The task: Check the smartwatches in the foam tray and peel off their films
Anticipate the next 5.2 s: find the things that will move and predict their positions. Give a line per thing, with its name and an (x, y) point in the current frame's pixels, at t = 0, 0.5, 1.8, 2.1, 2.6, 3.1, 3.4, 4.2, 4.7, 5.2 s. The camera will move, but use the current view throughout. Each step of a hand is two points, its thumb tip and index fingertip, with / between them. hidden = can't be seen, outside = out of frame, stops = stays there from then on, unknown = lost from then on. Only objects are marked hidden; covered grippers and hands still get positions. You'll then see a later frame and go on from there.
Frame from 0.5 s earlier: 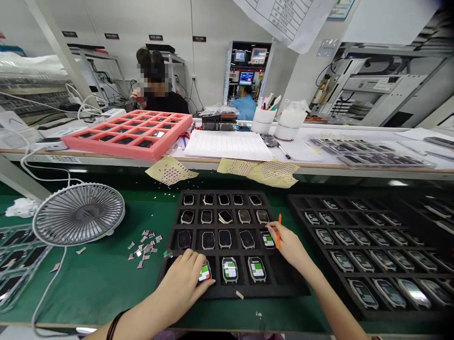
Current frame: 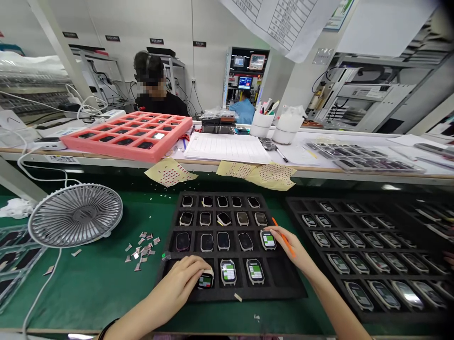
orange stick tool: (283, 237) (257, 212) (248, 214) stops
silver smartwatch body: (206, 279) (217, 227) (219, 217) (221, 217) (221, 218) (219, 216) (219, 216) (219, 215) (219, 215) (217, 221)
silver smartwatch body: (267, 240) (246, 212) (235, 213) (236, 214) (237, 214) (235, 212) (236, 212) (235, 213) (235, 214) (240, 218)
left hand: (200, 272)/(213, 273) (216, 215)/(222, 219) (222, 214)/(223, 210) (222, 213)/(224, 210) (222, 214)/(224, 210) (225, 221)/(223, 210) (222, 215)/(223, 208) (224, 221)/(221, 208) (223, 221)/(222, 208) (220, 212)/(222, 215)
right hand: (271, 231)/(265, 232) (242, 219)/(240, 203) (237, 215)/(231, 206) (239, 213)/(234, 206) (241, 212)/(235, 206) (236, 218)/(233, 205) (235, 219)/(233, 205) (235, 220)/(233, 206) (235, 220)/(233, 207) (238, 212)/(235, 212)

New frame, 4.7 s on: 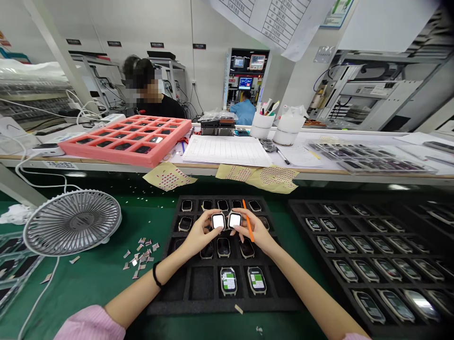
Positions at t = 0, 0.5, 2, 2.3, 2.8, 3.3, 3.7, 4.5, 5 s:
left hand: (222, 227)/(221, 213) (219, 218)/(221, 220) (216, 217)/(221, 214) (219, 220)/(220, 212) (216, 217)/(221, 213) (219, 219)/(222, 217) (222, 225)/(222, 216) (222, 222)/(222, 221) (224, 228)/(223, 215)
right hand: (234, 227)/(233, 212) (238, 217)/(234, 217) (240, 217)/(234, 214) (236, 221)/(233, 211) (235, 223)/(233, 212) (240, 217)/(237, 216) (233, 226)/(233, 215) (234, 224)/(235, 218) (232, 231)/(233, 215)

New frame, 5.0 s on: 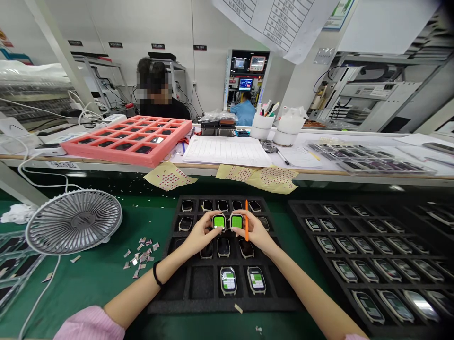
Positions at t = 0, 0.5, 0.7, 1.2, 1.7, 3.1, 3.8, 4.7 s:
orange stick tool: (247, 220) (248, 220) (248, 220) (241, 228) (244, 235) (262, 231) stops
silver smartwatch body: (219, 222) (219, 223) (218, 223) (222, 232) (220, 237) (216, 230) stops
silver smartwatch body: (237, 222) (238, 222) (237, 222) (232, 229) (230, 236) (226, 227) stops
left hand: (224, 228)/(223, 215) (225, 229)/(223, 215) (224, 229)/(222, 215) (224, 237)/(229, 222) (227, 244)/(232, 225) (225, 238)/(226, 218) stops
right hand: (232, 230)/(233, 215) (232, 228)/(234, 214) (236, 222)/(234, 214) (228, 228)/(223, 219) (230, 239)/(221, 227) (259, 219)/(241, 232) (257, 220)/(241, 236) (258, 221)/(244, 239)

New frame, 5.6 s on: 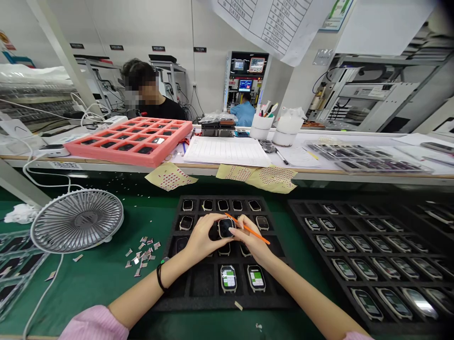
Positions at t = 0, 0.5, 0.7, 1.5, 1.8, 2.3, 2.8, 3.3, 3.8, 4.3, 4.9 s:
orange stick tool: (248, 229) (250, 229) (252, 229) (295, 255) (284, 276) (269, 276) (277, 256) (245, 202) (251, 208) stops
silver smartwatch body: (224, 228) (216, 223) (208, 220) (177, 279) stops
silver smartwatch body: (233, 228) (232, 227) (233, 226) (269, 245) stops
silver smartwatch body: (228, 279) (228, 279) (228, 279) (228, 279) (228, 279) (233, 284) (238, 284) (226, 215) stops
silver smartwatch body: (256, 278) (256, 278) (256, 278) (256, 278) (256, 278) (254, 283) (255, 258) (237, 202) (235, 207) stops
left hand: (230, 237)/(228, 219) (221, 229)/(216, 213) (212, 226)/(206, 212) (172, 284)/(188, 273) (210, 290)/(215, 280) (236, 274)/(231, 276) (237, 270)/(244, 275) (225, 207)/(227, 207) (223, 210)/(226, 210) (229, 218)/(227, 211) (227, 216)/(226, 211)
right hand: (232, 228)/(243, 229) (234, 223)/(247, 229) (235, 223)/(247, 228) (276, 242)/(289, 256) (267, 262)/(268, 275) (255, 265)/(249, 266) (257, 245)/(249, 246) (241, 200)/(238, 195) (235, 210)/(235, 202) stops

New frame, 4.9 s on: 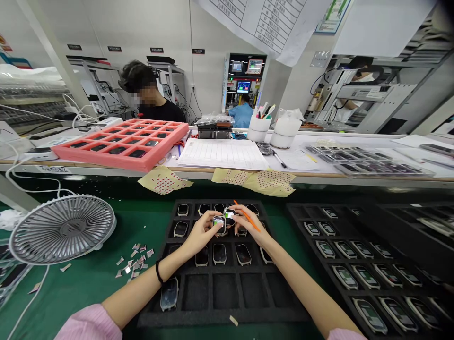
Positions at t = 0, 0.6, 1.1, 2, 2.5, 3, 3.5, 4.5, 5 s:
left hand: (223, 223)/(222, 217) (220, 219)/(222, 216) (218, 218)/(221, 216) (218, 218)/(219, 213) (219, 220)/(219, 213) (220, 220)/(218, 216) (219, 219)/(220, 215) (217, 216)/(218, 214) (221, 223)/(216, 209)

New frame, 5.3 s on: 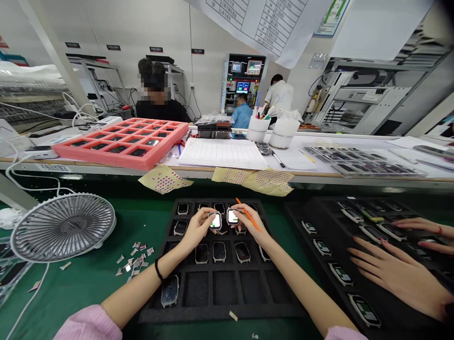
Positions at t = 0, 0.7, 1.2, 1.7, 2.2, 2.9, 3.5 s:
right hand: (233, 212)/(232, 209) (228, 220)/(232, 210) (230, 215)/(235, 212) (232, 216)/(231, 204) (231, 216)/(232, 208) (232, 215)/(231, 207) (229, 220)/(232, 208)

